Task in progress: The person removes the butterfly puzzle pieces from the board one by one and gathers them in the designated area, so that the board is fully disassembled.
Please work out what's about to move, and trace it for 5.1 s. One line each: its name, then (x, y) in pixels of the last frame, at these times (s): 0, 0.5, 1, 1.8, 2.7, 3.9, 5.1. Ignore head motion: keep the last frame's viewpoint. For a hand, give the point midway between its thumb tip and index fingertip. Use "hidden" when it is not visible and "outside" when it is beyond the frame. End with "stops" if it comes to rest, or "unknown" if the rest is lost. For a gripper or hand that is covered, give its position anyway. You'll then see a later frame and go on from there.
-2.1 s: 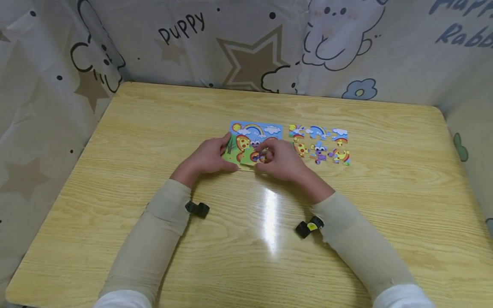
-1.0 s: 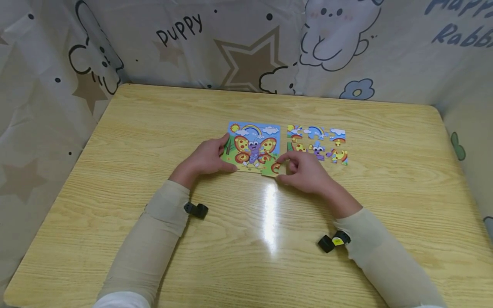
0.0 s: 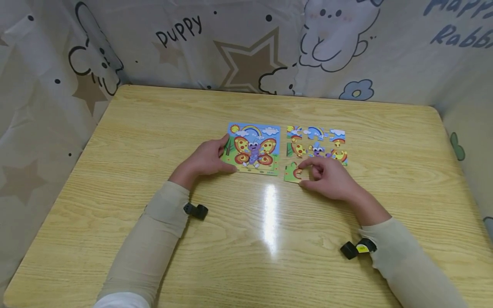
puzzle piece with purple butterfly lower body: (252, 162) (252, 162) (252, 162) (252, 162) (253, 161) (252, 161) (267, 162)
right hand: (297, 176) (296, 176) (281, 164) (257, 159) (256, 162) (254, 162) (270, 165)

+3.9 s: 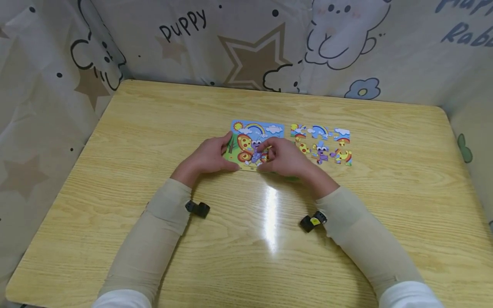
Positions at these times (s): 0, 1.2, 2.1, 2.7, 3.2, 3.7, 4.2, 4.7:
puzzle piece with purple butterfly lower body: (255, 159) (270, 161) (303, 166) (316, 170) (321, 176) (320, 176) hidden hidden
right hand: (257, 160) (274, 164) (303, 168) (317, 173) (323, 179) (320, 176) (296, 166) (275, 163)

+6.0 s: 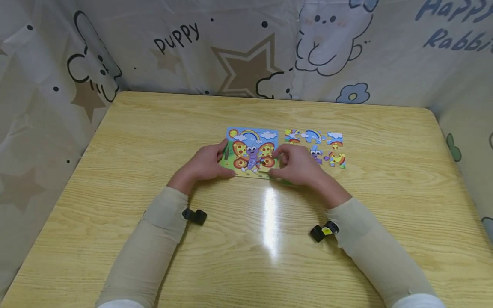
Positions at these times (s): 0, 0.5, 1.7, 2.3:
green corner puzzle piece with orange wing spot: (269, 163) (286, 167) (326, 175) hidden
right hand: (270, 166) (287, 169) (325, 178) unknown

